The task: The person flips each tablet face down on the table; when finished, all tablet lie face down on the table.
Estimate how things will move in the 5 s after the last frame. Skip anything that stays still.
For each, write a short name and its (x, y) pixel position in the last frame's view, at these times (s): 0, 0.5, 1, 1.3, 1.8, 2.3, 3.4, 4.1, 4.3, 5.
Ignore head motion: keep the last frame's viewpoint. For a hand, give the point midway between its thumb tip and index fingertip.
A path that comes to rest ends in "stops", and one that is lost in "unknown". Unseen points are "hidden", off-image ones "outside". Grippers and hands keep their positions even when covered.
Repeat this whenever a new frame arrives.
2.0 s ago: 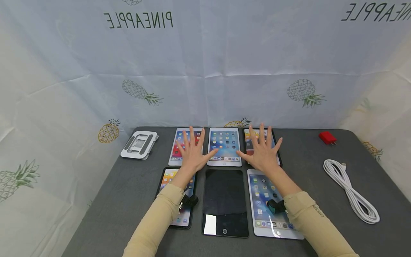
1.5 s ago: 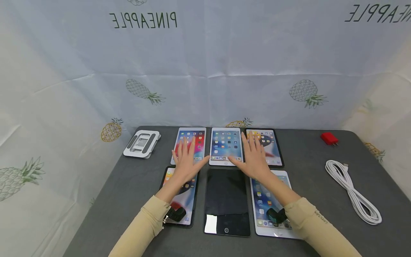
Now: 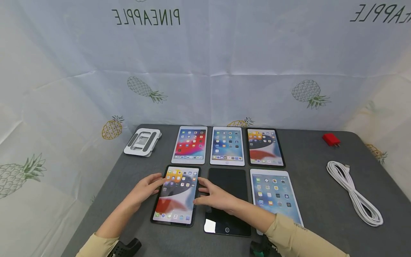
silver tablet with black bezel: (177, 194) (177, 194) (175, 193) (177, 191) (183, 188) (190, 188) (197, 187) (200, 189) (194, 189) (187, 193)
left hand: (162, 179) (159, 178) (163, 176) (167, 171) (177, 166) (191, 166) (199, 201) (201, 206) (201, 208) (199, 214)
right hand: (195, 191) (194, 194) (194, 194) (194, 190) (193, 165) (195, 154) (200, 156) (202, 158) (201, 159) (200, 167)

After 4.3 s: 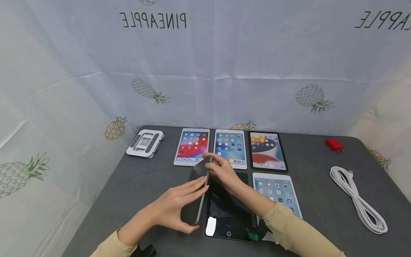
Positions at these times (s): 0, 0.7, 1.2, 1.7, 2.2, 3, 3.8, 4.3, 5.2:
silver tablet with black bezel: (197, 191) (189, 195) (185, 196) stops
left hand: (203, 211) (202, 217) (200, 220) (198, 220) (198, 221) (206, 201) (209, 191) (209, 190) (214, 186)
right hand: (203, 161) (203, 169) (202, 174) (201, 175) (201, 176) (209, 169) (241, 184) (245, 189) (246, 188)

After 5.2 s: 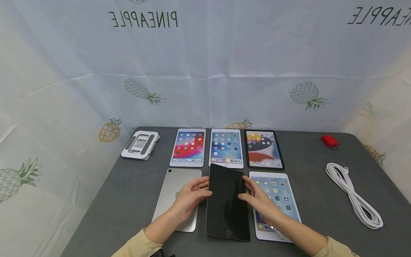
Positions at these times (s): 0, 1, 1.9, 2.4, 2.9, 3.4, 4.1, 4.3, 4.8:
space gray tablet with dark screen: (227, 201) (229, 199) (218, 198) (225, 198) (232, 199) (232, 200) (227, 200) stops
left hand: (210, 187) (214, 186) (216, 183) (231, 209) (241, 221) (248, 225) (249, 226) (249, 229) (249, 232)
right hand: (242, 187) (211, 163) (212, 160) (222, 161) (231, 161) (237, 160) (240, 162) (241, 165) (240, 172)

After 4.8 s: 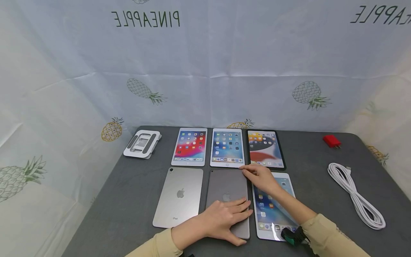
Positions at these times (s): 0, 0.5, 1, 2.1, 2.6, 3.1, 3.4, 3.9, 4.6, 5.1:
left hand: (250, 231) (250, 232) (250, 232) (256, 210) (259, 207) (257, 206) (254, 202) (255, 201) (259, 202) (261, 205)
right hand: (242, 171) (241, 174) (241, 175) (253, 170) (280, 175) (291, 181) (293, 184) (293, 185) (278, 176) (250, 173)

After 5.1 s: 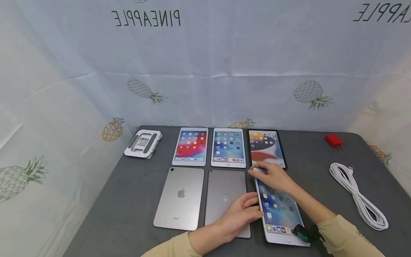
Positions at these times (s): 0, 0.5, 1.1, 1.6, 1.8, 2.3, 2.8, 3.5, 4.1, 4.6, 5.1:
gold tablet with white bezel: (278, 203) (280, 204) (272, 202) (271, 199) (272, 199) (277, 200) (282, 202) (282, 206) stops
left hand: (262, 205) (274, 219) (278, 221) (283, 221) (286, 223) (284, 227) (291, 235) (287, 237) stops
right hand: (252, 173) (254, 172) (258, 160) (266, 156) (267, 156) (276, 158) (286, 162) (292, 172) (290, 177) stops

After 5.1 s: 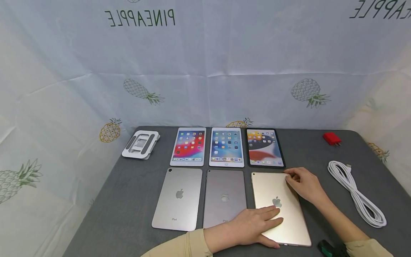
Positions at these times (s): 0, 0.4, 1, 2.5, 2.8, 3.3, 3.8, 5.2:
white tablet with red and blue wallpaper: (189, 146) (189, 146) (189, 146) (189, 146) (188, 146) (188, 143) (194, 138) (208, 135)
right hand: (289, 177) (286, 176) (264, 162) (200, 163) (200, 164) (200, 164) (201, 159) (207, 130)

